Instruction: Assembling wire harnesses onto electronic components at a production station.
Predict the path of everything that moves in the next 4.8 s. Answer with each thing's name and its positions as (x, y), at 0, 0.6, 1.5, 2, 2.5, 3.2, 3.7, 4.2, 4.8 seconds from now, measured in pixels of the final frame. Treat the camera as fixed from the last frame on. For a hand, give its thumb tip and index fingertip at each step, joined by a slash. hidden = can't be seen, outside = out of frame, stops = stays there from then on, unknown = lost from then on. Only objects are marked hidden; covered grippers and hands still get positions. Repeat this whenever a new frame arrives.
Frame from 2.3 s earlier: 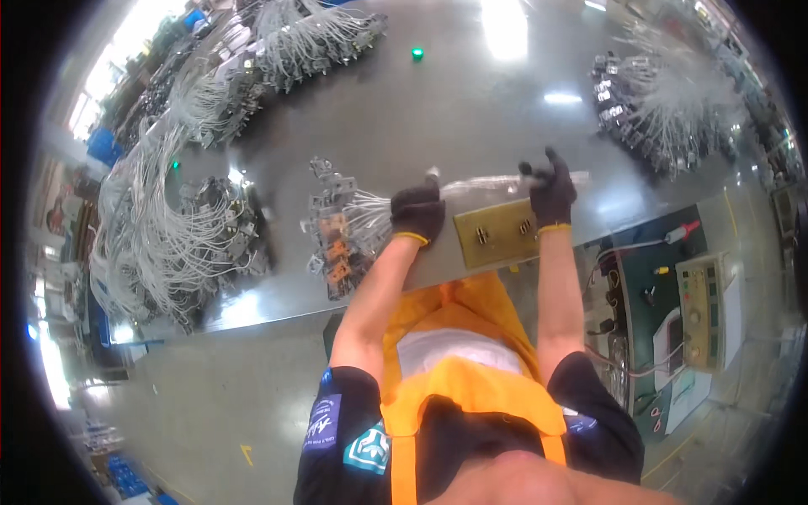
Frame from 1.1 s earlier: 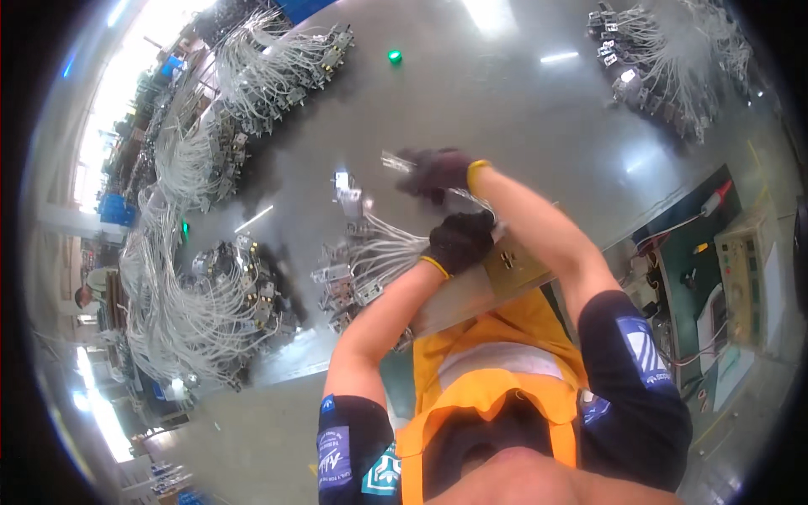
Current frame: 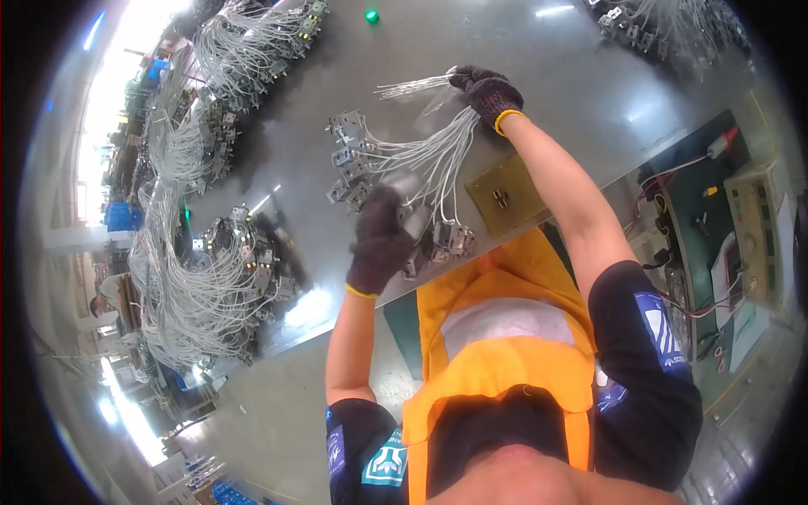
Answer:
tied bundle of metal thermostats with white wires: (417, 158) (397, 165) (403, 159) (398, 152) (395, 151) (398, 151) (397, 147) (395, 148) (388, 143)
small yellow-handled screwdriver: (710, 192) (710, 192) (710, 192) (687, 198) (657, 206) (536, 197) (531, 197) (560, 182) (591, 165)
left hand: (421, 210)/(415, 187) (478, 254)/(480, 224) (494, 217)/(476, 185) (470, 196)/(462, 177) (507, 189)/(483, 164) (530, 198)/(506, 167) (526, 198)/(506, 165) (518, 192)/(513, 181) (464, 203)/(459, 162)
right hand: (451, 76)/(455, 72) (421, 78)/(431, 76) (641, 229)/(641, 219) (687, 177)/(691, 180) (659, 209)/(653, 193) (535, 211)/(532, 187) (532, 208)/(523, 192) (537, 206)/(535, 195) (571, 159)/(576, 123)

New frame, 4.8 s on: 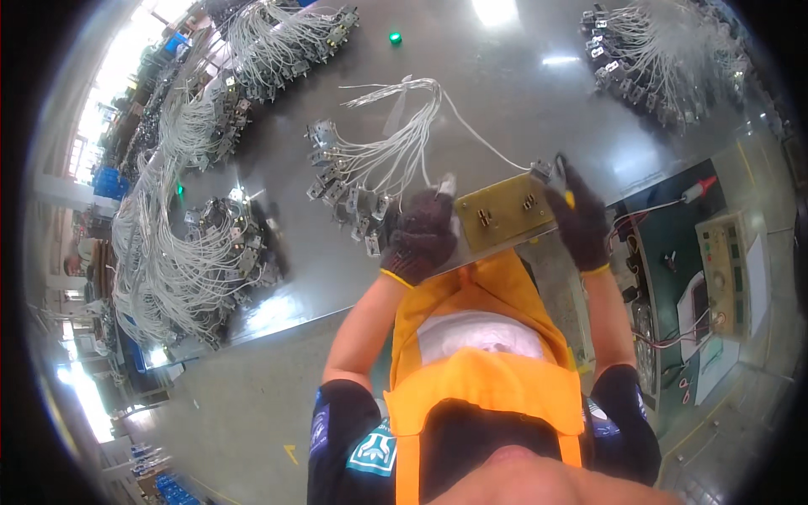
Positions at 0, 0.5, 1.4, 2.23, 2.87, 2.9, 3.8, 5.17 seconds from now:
tied bundle of metal thermostats with white wires: (391, 154) (398, 161) (420, 162) (412, 154) (407, 155) (409, 155) (419, 153) (414, 144)
small yellow-handled screwdriver: (567, 194) (548, 197) hidden (541, 181) (527, 215) (521, 220) (516, 215) (537, 179)
left hand: (450, 220)/(450, 182) (485, 218)/(469, 195) (503, 223)/(496, 192) (416, 224)/(418, 197) (476, 232)/(474, 201) (481, 230)/(478, 201) (503, 219)/(497, 192) (475, 231)/(469, 195)
right hand: (551, 190)/(560, 158) (547, 195)/(542, 183) (517, 231)/(517, 226) (510, 188)/(519, 163) (502, 226)/(497, 212) (508, 222)/(503, 209) (509, 225)/(511, 218) (521, 187)/(518, 171)

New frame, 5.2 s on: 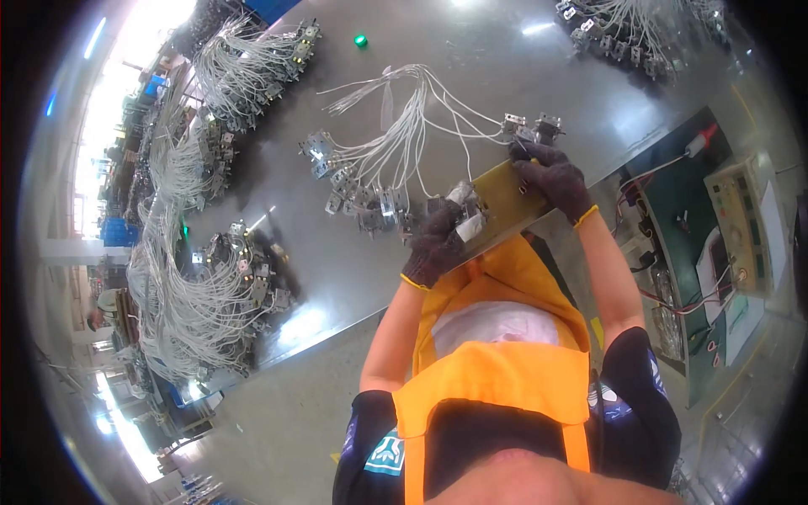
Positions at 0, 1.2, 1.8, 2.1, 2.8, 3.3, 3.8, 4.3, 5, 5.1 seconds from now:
tied bundle of metal thermostats with white wires: (398, 145) (397, 138) (406, 137) (402, 131) (405, 145) (409, 146) (410, 141) (409, 144) (420, 148) (421, 149)
small yellow-handled screwdriver: (530, 159) hidden (485, 242) (507, 194) (519, 199) (501, 228) (482, 257) (492, 212) (522, 195) (511, 203)
left hand: (475, 222)/(463, 187) (501, 204)/(494, 179) (457, 189)/(445, 163) (442, 197)/(428, 169) (495, 202)/(471, 178) (502, 200)/(492, 185) (452, 224)/(437, 188) (479, 200)/(452, 173) (507, 202)/(478, 177) (502, 202)/(481, 177)
right hand: (516, 169)/(510, 153) (511, 211)/(512, 207) (480, 246)/(473, 230) (498, 192)/(495, 170) (526, 213)/(516, 195) (509, 208)/(513, 204) (480, 257)/(467, 223) (485, 217)/(472, 195) (524, 205)/(515, 190) (514, 211)/(509, 201)

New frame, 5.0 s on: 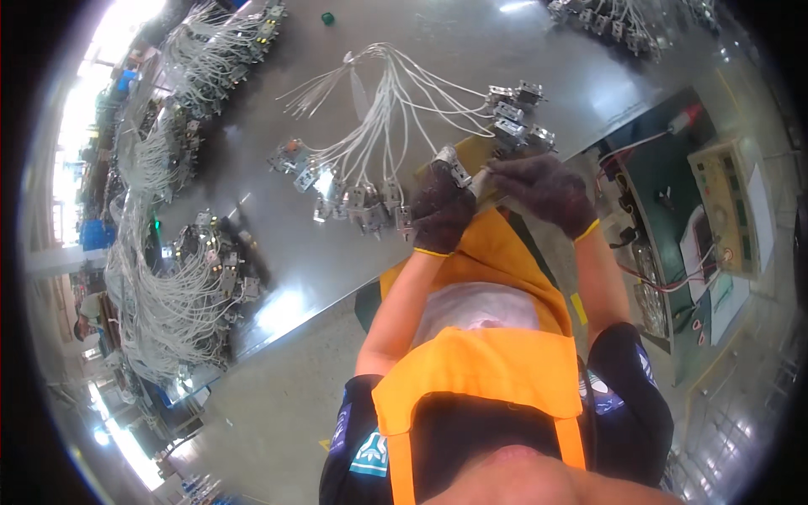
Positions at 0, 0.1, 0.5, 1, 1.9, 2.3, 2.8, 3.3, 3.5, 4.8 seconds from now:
tied bundle of metal thermostats with white wires: (385, 124) (387, 125) (387, 124) (387, 113) (387, 105) (391, 106) (390, 106) (391, 90) (386, 87) (392, 110)
small yellow-handled screwdriver: (495, 169) (483, 178) (482, 181) (480, 185) (486, 158) (475, 178) (481, 176) (487, 174) (465, 174) hidden
left hand: (479, 177)/(448, 151) (474, 177)/(451, 152) (475, 180)/(465, 155) (400, 215)/(391, 191) (452, 181)/(433, 158) (466, 182)/(449, 155) (473, 183)/(460, 153) (403, 174)/(396, 141) (433, 163)/(423, 129) (473, 183)/(459, 156)
right hand: (497, 180)/(487, 164) (487, 187)/(481, 175) (482, 189)/(478, 175) (459, 207)/(451, 183) (491, 169)/(479, 152) (480, 191)/(471, 170) (487, 189)/(480, 178) (462, 187)/(456, 168) (458, 175)/(454, 150) (478, 188)/(474, 180)

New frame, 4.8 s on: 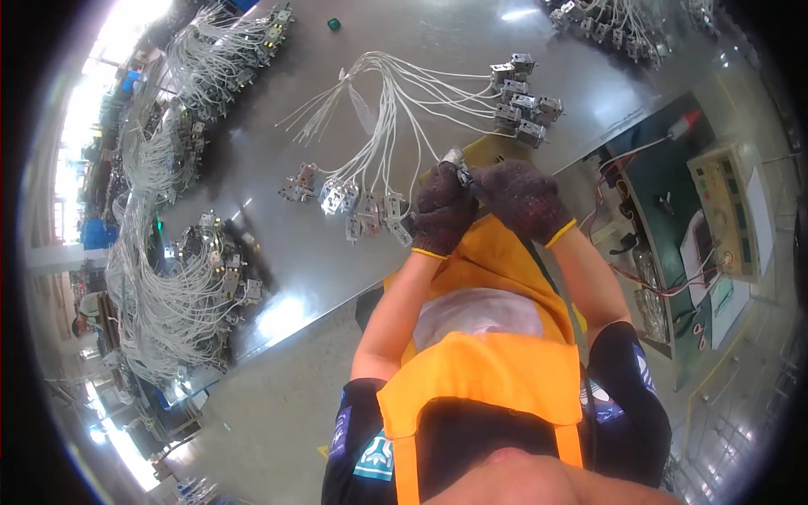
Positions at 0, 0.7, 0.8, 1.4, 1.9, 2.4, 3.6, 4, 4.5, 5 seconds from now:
tied bundle of metal thermostats with white wires: (398, 116) (399, 109) (401, 103) (400, 97) (406, 103) (407, 101) (410, 98) (409, 102) (407, 101) (408, 90)
small yellow-handled screwdriver: hidden (479, 172) (447, 182) (484, 142) (485, 184) (483, 184) (500, 156) (477, 181) stops
left hand: (476, 188)/(462, 162) (396, 224)/(399, 195) (404, 212)/(410, 184) (445, 188)/(436, 163) (478, 187)/(458, 159) (470, 198)/(461, 160) (467, 183)/(443, 156) (478, 187)/(460, 157) (476, 184)/(466, 156) (403, 193)/(414, 164)
right hand: (481, 192)/(477, 185) (459, 182)/(457, 159) (440, 192)/(436, 155) (469, 154)/(462, 137) (483, 194)/(480, 176) (485, 194)/(485, 186) (507, 167)/(496, 147) (479, 194)/(474, 180) (485, 193)/(486, 186) (459, 194)/(454, 173)

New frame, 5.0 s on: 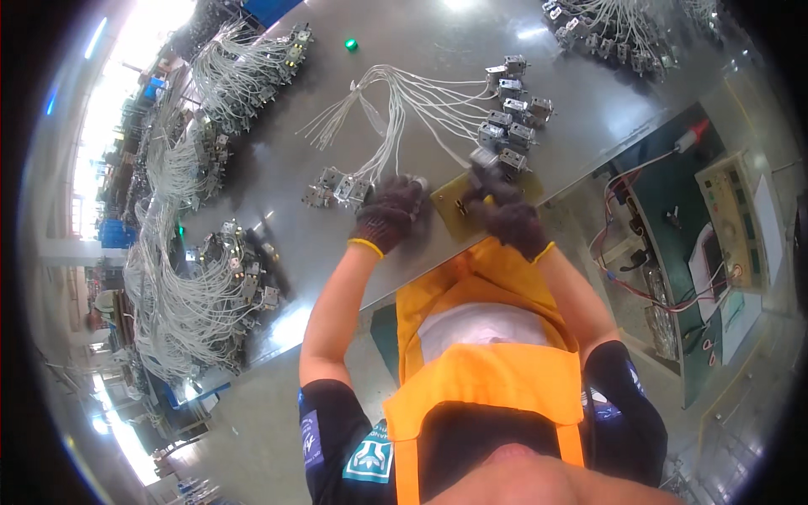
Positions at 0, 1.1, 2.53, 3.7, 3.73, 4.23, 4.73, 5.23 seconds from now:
small yellow-handled screwdriver: (487, 198) (492, 196) (463, 226) (489, 205) (489, 205) (482, 212) (475, 219) (525, 176)
left hand: (416, 209)/(426, 181) (484, 202)/(464, 176) (445, 201)/(431, 176) (487, 202)/(473, 177) (488, 202)/(474, 177) (485, 198)/(472, 176) (430, 223)/(428, 194) (452, 206)/(441, 182)
right hand: (467, 211)/(464, 191) (494, 205)/(489, 186) (456, 243)/(446, 234) (489, 211)/(489, 204) (487, 213)/(488, 206) (487, 206)/(488, 192) (457, 228)/(448, 206) (511, 187)/(503, 156)

